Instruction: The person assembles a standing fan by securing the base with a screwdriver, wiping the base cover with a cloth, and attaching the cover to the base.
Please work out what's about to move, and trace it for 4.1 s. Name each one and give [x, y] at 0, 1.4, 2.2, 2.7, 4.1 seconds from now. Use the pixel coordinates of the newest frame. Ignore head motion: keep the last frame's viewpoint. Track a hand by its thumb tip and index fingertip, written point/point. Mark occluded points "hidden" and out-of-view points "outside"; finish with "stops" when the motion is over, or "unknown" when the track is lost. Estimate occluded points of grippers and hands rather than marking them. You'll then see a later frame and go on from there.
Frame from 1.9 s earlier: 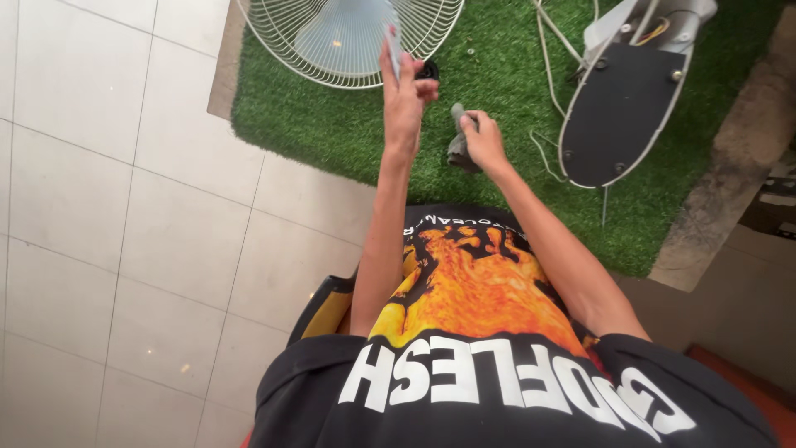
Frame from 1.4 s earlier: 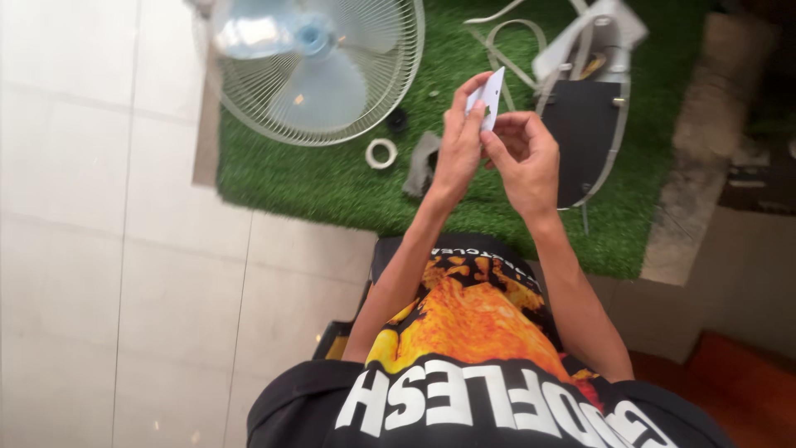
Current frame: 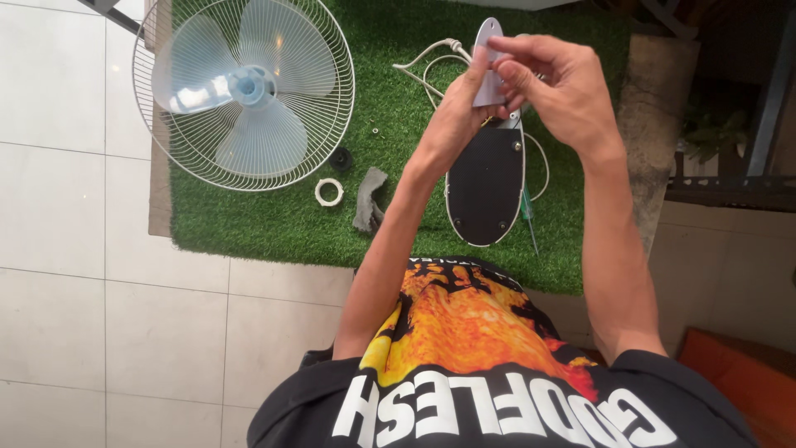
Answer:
white plastic base cover: [489, 62] [477, 91] [495, 95] [491, 96] [501, 97]
left hand: [470, 52]/[514, 65] [457, 87]/[472, 99] [478, 90]/[487, 99] [471, 90]/[485, 101] [485, 96]/[484, 99]
right hand: [505, 67]/[507, 28] [515, 100]/[524, 83] [523, 96]/[530, 81] [513, 94]/[528, 73] [520, 92]/[528, 79]

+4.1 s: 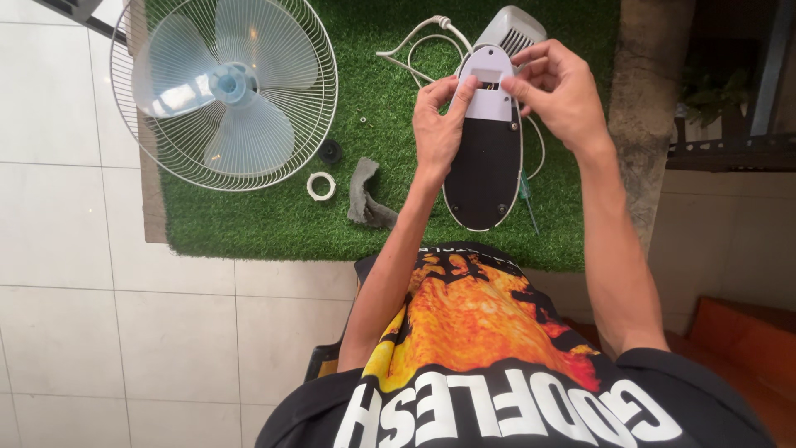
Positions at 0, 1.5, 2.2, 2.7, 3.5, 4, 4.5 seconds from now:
left hand: [471, 85]/[471, 87] [449, 81]/[457, 89] [455, 76]/[457, 89] [456, 77]/[455, 85] [467, 78]/[453, 78] [470, 80]/[461, 77] [468, 79]/[460, 74]
right hand: [509, 78]/[516, 63] [515, 105]/[515, 89] [509, 67]/[510, 63] [494, 90]/[503, 53] [489, 118]/[502, 54] [497, 102]/[514, 55] [492, 100]/[508, 62]

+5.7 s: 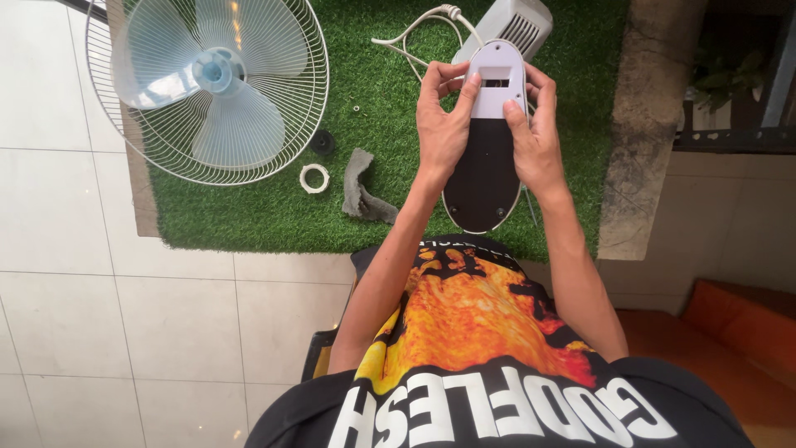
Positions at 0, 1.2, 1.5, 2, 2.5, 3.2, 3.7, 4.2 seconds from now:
white plastic base cover: [496, 81] [493, 75] [488, 69] [483, 58] [485, 63] [493, 68] [504, 79] [514, 65]
oval fan base with motor and cord: [488, 144] [484, 136] [481, 127] [477, 115] [480, 118] [483, 127] [494, 144] [502, 137]
small metal screw: hidden hidden hidden hidden hidden hidden [490, 98] [503, 88]
left hand: [476, 78]/[468, 73] [362, 122]/[359, 117] [352, 123]/[348, 119] [349, 97]/[342, 93] [355, 102]/[349, 103] [449, 105]/[452, 99] [490, 111]/[488, 100] [496, 98]/[493, 84]
right hand: [506, 104]/[520, 67] [506, 101]/[521, 66] [498, 89]/[517, 58] [496, 74]/[512, 49] [498, 78]/[513, 53] [507, 91]/[523, 60] [515, 105]/[539, 73] [498, 99]/[512, 82]

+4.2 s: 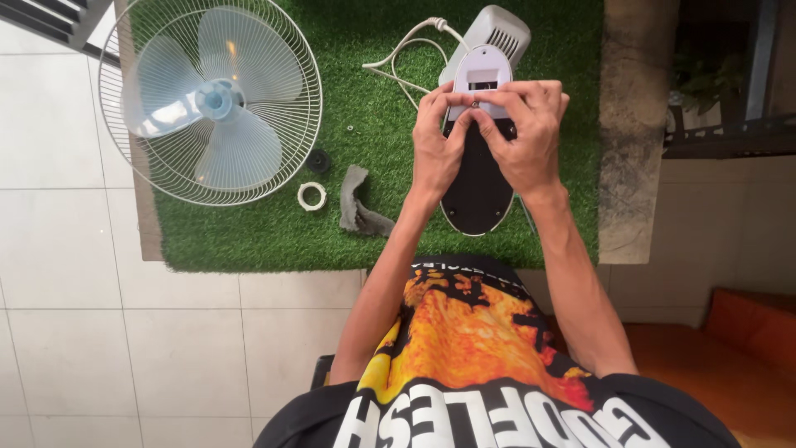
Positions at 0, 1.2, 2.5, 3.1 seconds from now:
white plastic base cover: [483, 81] [491, 66] [485, 71] [492, 76]
oval fan base with motor and cord: [479, 149] [490, 119] [494, 124] [500, 133]
small metal screw: [476, 103] [510, 68] hidden hidden
left hand: [472, 113]/[468, 101] [482, 98]/[459, 55] [486, 96]/[463, 58] [488, 98]/[466, 69]
right hand: [471, 114]/[482, 97] [511, 73]/[521, 64] [504, 43]/[503, 34] [502, 43]/[509, 40]

